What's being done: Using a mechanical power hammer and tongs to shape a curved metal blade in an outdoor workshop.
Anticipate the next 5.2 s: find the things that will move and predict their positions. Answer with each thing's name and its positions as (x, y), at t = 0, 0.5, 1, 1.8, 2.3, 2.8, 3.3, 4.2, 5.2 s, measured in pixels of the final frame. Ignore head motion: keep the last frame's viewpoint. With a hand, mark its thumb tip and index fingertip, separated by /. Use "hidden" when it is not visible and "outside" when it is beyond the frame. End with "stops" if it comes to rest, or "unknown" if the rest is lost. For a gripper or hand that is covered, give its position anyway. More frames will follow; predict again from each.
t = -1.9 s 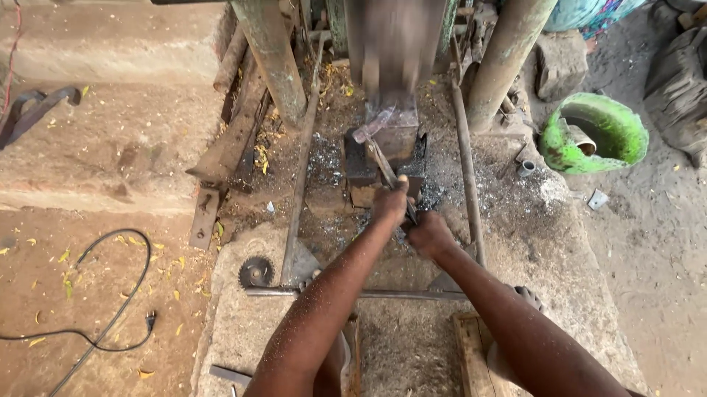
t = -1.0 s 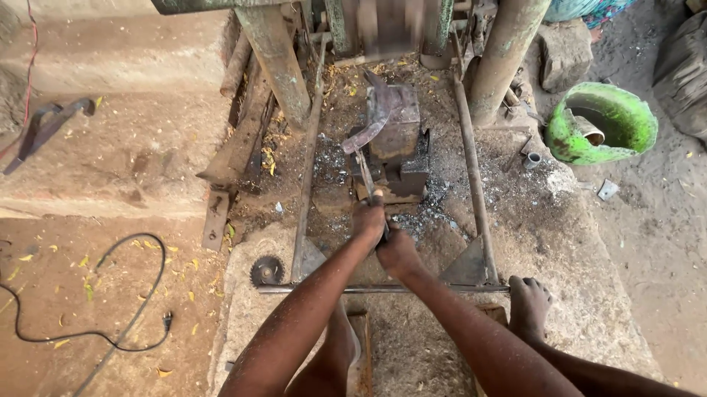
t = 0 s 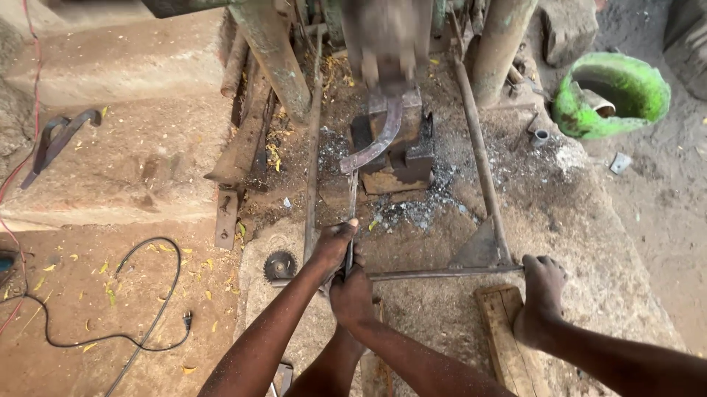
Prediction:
long metal tongs: (352, 213) (366, 191) (372, 183) (371, 173) (364, 185) (362, 196) (382, 190) (420, 177) (521, 176)
curved metal blade: (387, 135) (396, 117) (397, 113) (388, 112) (394, 113) (400, 121) (390, 130) (402, 113) (429, 131)
left hand: (355, 224)/(360, 231) (371, 198)/(374, 211) (378, 185)/(377, 199) (379, 173)/(375, 178) (368, 192)/(370, 202) (364, 203)/(370, 213) (387, 191)/(393, 203) (383, 192)/(385, 202) (532, 135)/(535, 153)
right hand: (341, 276)/(341, 278) (359, 246)/(359, 236) (366, 229)/(366, 225) (368, 216)/(375, 211) (347, 231)/(354, 223) (349, 244)/(353, 238) (388, 238)/(392, 243) (432, 216)/(433, 221) (551, 203)/(546, 222)

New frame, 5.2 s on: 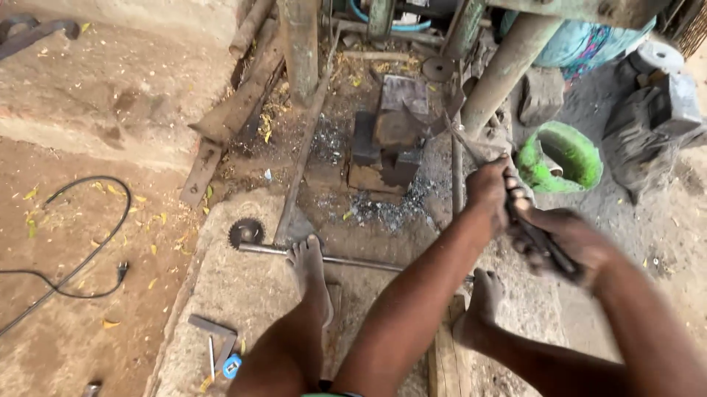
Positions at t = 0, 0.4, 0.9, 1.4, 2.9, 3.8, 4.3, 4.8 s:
long metal tongs: (497, 185) (508, 142) (513, 136) (510, 136) (500, 153) (448, 202) (498, 204) (495, 147)
curved metal blade: (431, 127) (435, 120) (441, 115) (437, 116) (430, 111) (415, 139) (439, 146) (434, 121)
left hand: (511, 155)/(511, 170) (531, 124)/(538, 142) (538, 124)/(546, 143) (534, 118)/(550, 126) (522, 152)/(511, 170) (459, 220)/(449, 223) (517, 205)/(517, 226) (514, 134)/(522, 154)
right hand: (520, 210)/(510, 226) (561, 198)/(570, 197) (570, 194)/(580, 198) (566, 194)/(582, 193) (520, 218)/(528, 216) (447, 258)/(443, 272) (512, 263)/(513, 279) (542, 215)/(552, 215)

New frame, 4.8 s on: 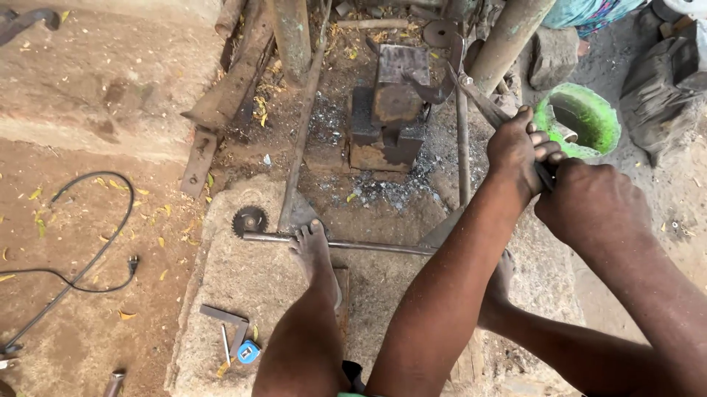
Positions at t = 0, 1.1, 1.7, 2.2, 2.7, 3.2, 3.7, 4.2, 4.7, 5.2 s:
long metal tongs: (503, 120) (490, 117) (451, 184) (444, 180) (460, 182) (508, 126) (499, 112) (497, 110) (498, 109) (454, 180)
curved metal blade: (434, 95) (423, 92) (417, 115) (409, 114) (418, 116) (437, 98) (430, 91) (429, 90) (431, 88) (418, 110)
left hand: (524, 105)/(533, 127) (518, 105)/(522, 124) (458, 200)/(449, 206) (456, 196)/(447, 201) (475, 197)/(465, 206) (535, 111)/(548, 131) (532, 103)/(539, 113) (529, 98)/(533, 112) (529, 104)/(539, 112) (469, 192)/(454, 199)
right hand: (556, 195)/(567, 193) (540, 191)/(547, 182) (439, 245)/(435, 254) (435, 234)/(433, 245) (456, 240)/(455, 252) (569, 192)/(577, 188) (555, 180)/(566, 181) (555, 178)/(564, 173) (552, 182)/(563, 183) (451, 235)/(455, 243)

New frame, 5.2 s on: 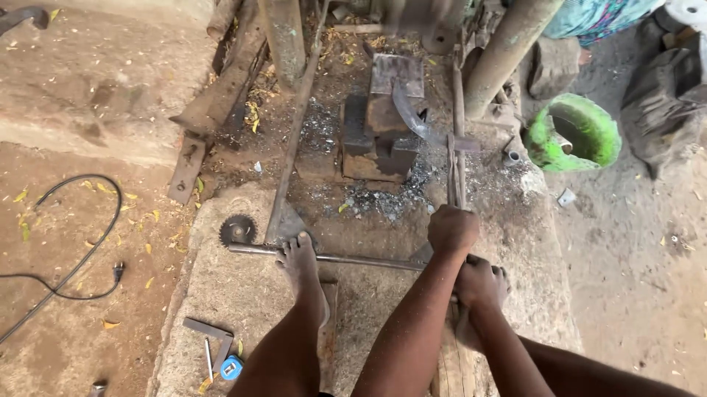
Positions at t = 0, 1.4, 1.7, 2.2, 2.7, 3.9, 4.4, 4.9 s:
long metal tongs: (455, 198) (514, 139) (511, 136) (512, 133) (510, 148) (465, 214) (527, 174) (515, 148)
curved metal blade: (419, 127) (443, 112) (437, 113) (437, 111) (433, 114) (418, 144) (444, 133) (442, 122)
left hand: (470, 212)/(454, 219) (544, 125)/(556, 137) (542, 123)/(555, 135) (541, 123)/(555, 136) (536, 151)/(541, 166) (484, 232)/(477, 242) (555, 162)/(564, 190) (545, 142)/(557, 152)
right hand: (451, 256)/(455, 264) (577, 217)/(588, 216) (575, 211)/(588, 210) (575, 211)/(590, 209) (551, 223)/(566, 234) (471, 276)/(469, 291) (576, 242)/(582, 246) (581, 229)/(599, 235)

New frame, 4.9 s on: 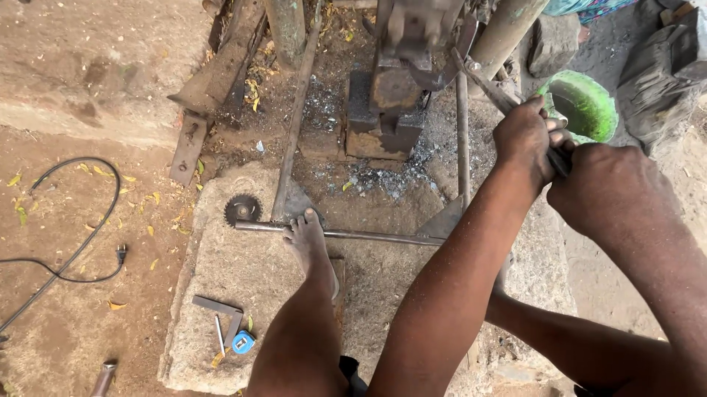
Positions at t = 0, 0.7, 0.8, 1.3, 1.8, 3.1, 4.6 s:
long metal tongs: (508, 107) (508, 103) (509, 103) (506, 130) (454, 164) (373, 158) (384, 144)
curved metal blade: (435, 82) (434, 79) (435, 79) (426, 78) (410, 92) (368, 95) (377, 78)
left hand: (537, 100)/(549, 110) (541, 95)/(549, 105) (542, 93)/(549, 104) (533, 130)/(521, 148) (472, 174)/(459, 184) (392, 153)/(391, 168) (396, 143)/(386, 155)
right hand: (569, 184)/(586, 189) (570, 176)/(587, 182) (569, 174)/(587, 181) (534, 198)/(543, 202) (460, 227)/(457, 234) (397, 213)/(404, 224) (404, 190)/(408, 200)

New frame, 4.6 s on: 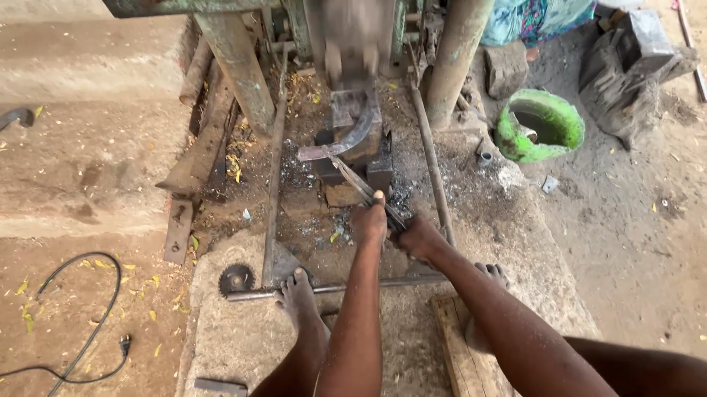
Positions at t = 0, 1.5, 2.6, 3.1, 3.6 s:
long metal tongs: (369, 196) (374, 183) (382, 210) (518, 228) (501, 246)
curved metal blade: (353, 137) (349, 132) (359, 155) (492, 175) (464, 169)
left hand: (380, 194)/(374, 206) (386, 180)/(386, 192) (400, 221)/(392, 229) (335, 300)/(316, 295) unknown
right hand: (396, 237)/(403, 246) (403, 221)/(408, 227) (410, 246)/(414, 253) (521, 240)/(523, 239) (506, 248)/(512, 254)

